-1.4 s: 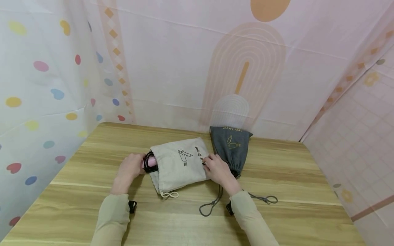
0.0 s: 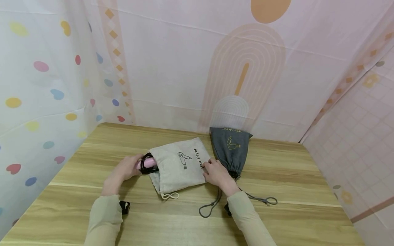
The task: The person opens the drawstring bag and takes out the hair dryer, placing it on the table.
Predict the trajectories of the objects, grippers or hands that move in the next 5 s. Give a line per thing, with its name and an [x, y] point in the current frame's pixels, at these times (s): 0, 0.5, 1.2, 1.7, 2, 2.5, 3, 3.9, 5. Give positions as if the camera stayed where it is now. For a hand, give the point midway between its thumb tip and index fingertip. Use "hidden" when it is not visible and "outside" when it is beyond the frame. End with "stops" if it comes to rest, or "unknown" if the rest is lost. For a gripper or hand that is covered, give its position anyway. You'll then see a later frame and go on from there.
left hand: [136, 167] [131, 168] [127, 169] [132, 165] [134, 164] [135, 168] [134, 169] [131, 167] [129, 168]

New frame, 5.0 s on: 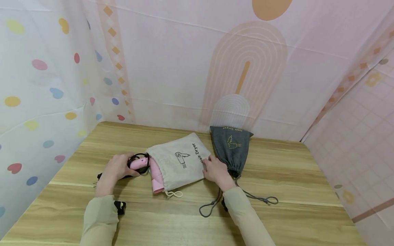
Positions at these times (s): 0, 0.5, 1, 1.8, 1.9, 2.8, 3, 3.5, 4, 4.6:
beige drawstring bag: [180, 161] [179, 160] [179, 160] [180, 156] [180, 156] [181, 154] [181, 153] [181, 153] [181, 153] [185, 150]
right hand: [193, 164] [189, 165] [188, 171] [189, 166] [189, 165] [190, 159] [190, 158] [190, 160] [180, 162] [183, 158]

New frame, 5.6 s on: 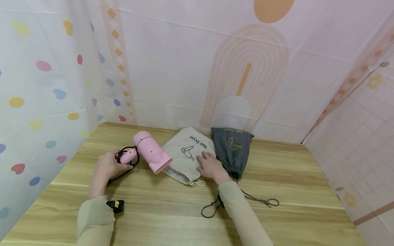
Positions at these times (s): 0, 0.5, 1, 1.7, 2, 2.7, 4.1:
pink hair dryer with black cord: [143, 150] [139, 144] [137, 142] [135, 139] stops
beige drawstring bag: [188, 154] [185, 158] [185, 159] stops
left hand: [120, 163] [118, 157] [119, 157] [118, 152] [116, 151] [116, 152] [171, 169]
right hand: [188, 161] [188, 165] [185, 172] [184, 173] unknown

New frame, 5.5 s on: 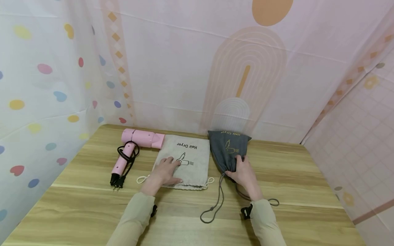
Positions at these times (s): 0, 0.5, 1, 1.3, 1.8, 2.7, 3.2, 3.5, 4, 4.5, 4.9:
left hand: [173, 170] [175, 171] [210, 172] [216, 173] [217, 172] [216, 171] [210, 172] [207, 171] [206, 171] [211, 171] [208, 167]
right hand: [221, 163] [219, 166] [222, 173] [223, 175] [223, 176] [227, 176] [229, 176] [230, 176] [234, 176] [231, 176] [234, 175]

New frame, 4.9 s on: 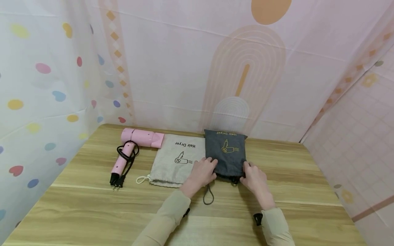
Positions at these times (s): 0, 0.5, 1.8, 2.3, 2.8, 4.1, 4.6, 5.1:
dark gray drawstring bag: [226, 153] [226, 153] [227, 154] [227, 154] [226, 153] [229, 160] [227, 162] [226, 163]
left hand: [207, 167] [203, 168] [205, 168] [207, 170] [206, 172] [206, 157] [205, 161] [201, 162]
right hand: [233, 175] [239, 175] [230, 181] [229, 171] [228, 167] [238, 169] [236, 168] [237, 166]

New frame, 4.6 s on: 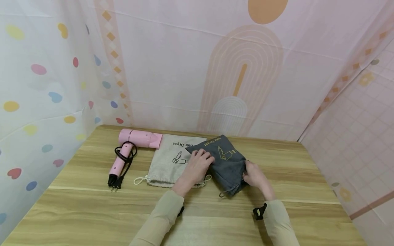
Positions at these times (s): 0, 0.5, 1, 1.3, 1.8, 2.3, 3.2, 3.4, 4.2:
left hand: [203, 161] [199, 162] [192, 155] [189, 154] [186, 156] [186, 158] [187, 158] stops

